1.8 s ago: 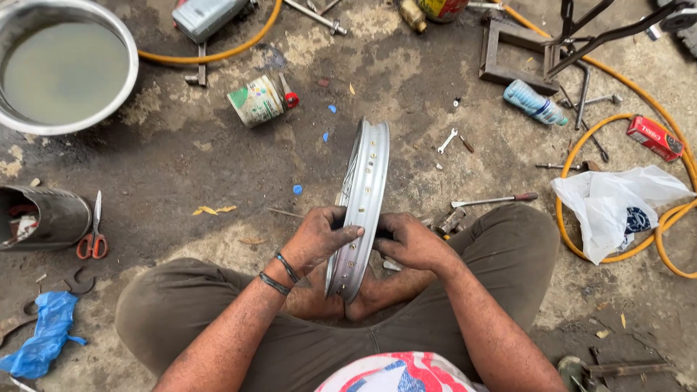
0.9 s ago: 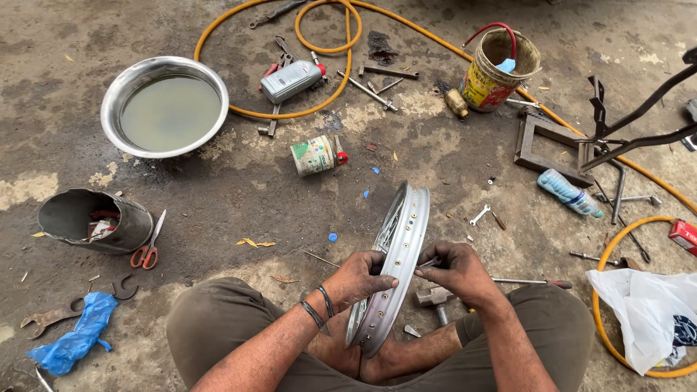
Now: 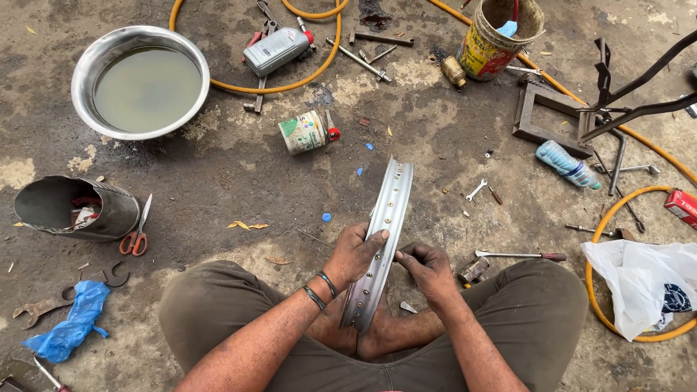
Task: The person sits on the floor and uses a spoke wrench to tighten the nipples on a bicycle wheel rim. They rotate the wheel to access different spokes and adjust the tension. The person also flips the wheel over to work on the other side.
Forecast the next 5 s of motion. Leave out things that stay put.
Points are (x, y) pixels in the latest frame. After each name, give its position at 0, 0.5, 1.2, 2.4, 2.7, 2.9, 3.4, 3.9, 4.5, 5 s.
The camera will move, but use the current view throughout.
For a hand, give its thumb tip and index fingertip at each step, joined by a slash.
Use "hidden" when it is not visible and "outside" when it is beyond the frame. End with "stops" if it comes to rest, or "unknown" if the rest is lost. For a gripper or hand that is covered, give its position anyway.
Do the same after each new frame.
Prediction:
silver spoked wheel: (379, 245) (383, 246) (387, 251) (380, 245) (383, 243) (384, 244) (380, 245) (379, 255) (410, 263) (410, 252)
small metal spoke wrench: (420, 232) (418, 224) (412, 251) hidden hidden (418, 227) hidden hidden hidden hidden
left hand: (388, 233)/(383, 242) (393, 241)/(385, 249) (396, 250)/(388, 257) (388, 238)/(376, 254) (391, 237)/(387, 243) (391, 237)/(386, 244) (388, 238)/(381, 247) (392, 238)/(384, 250) (432, 217)/(421, 213) (436, 221)/(427, 215)
right hand: (399, 254)/(396, 257) (409, 223)/(403, 222) (415, 243)/(418, 253) (403, 255)/(410, 262) (400, 221)/(396, 215) (406, 227)/(404, 225) (404, 256)/(406, 257) (381, 280)/(384, 274) (430, 230)/(425, 224) (435, 233)/(430, 235)

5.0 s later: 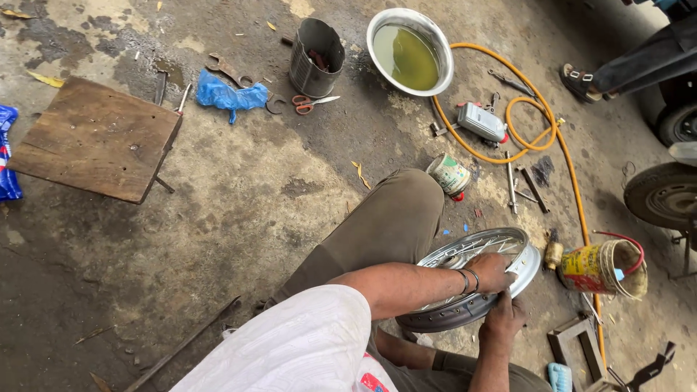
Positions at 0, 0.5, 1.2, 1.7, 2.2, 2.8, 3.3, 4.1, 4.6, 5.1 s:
silver spoked wheel: (470, 281) (498, 263) (484, 252) (491, 242) (491, 233) (499, 248) (499, 249) (478, 235) (472, 235) (480, 236)
small metal spoke wrench: hidden hidden hidden hidden (487, 241) (498, 259) (503, 257) (468, 258) (485, 245) (466, 250)
left hand: (516, 279)/(507, 271) (528, 265)/(521, 259) (497, 249)/(490, 244) (481, 235)/(472, 232) (477, 226)/(470, 227) (490, 240)/(479, 249) (489, 244)/(476, 251) (466, 212)/(459, 231) (463, 218)/(455, 234) (464, 217)/(465, 234)
right hand: (509, 285)/(499, 284) (519, 279)/(513, 278) (492, 261)/(491, 258) (486, 249)/(474, 256) (487, 252)/(487, 257) (501, 261)/(503, 267) (507, 262)/(506, 267) (471, 259)/(471, 262) (492, 251)/(490, 255) (474, 255)/(473, 260)

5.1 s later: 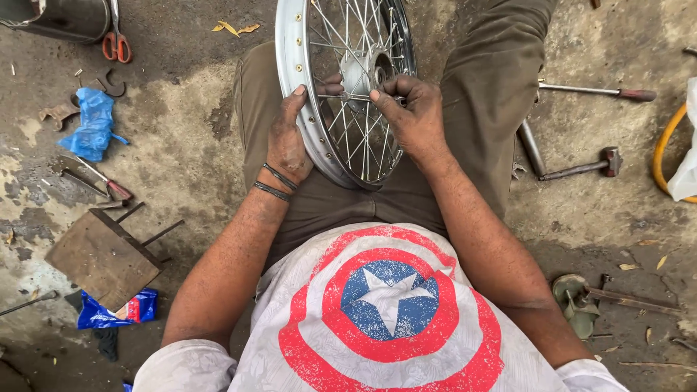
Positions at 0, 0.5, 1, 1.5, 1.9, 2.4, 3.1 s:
silver spoked wheel: (348, 76) (354, 80) (363, 77) (367, 117) (360, 91) (370, 100) (383, 105)
small metal spoke wrench: (359, 98) (346, 56) (356, 102) hidden hidden hidden hidden
left hand: (298, 88)/(333, 91) (305, 91)/(325, 91) (320, 82)/(348, 83) (332, 109)/(348, 108) (317, 89)/(344, 90) (332, 88)/(351, 86) (384, 58)/(395, 56)
right hand: (373, 93)/(378, 100) (336, 56)/(343, 52) (356, 108)/(359, 101) (355, 65)/(363, 71) (355, 126)/(373, 139) (361, 35)/(375, 58) (397, 117)/(398, 133)

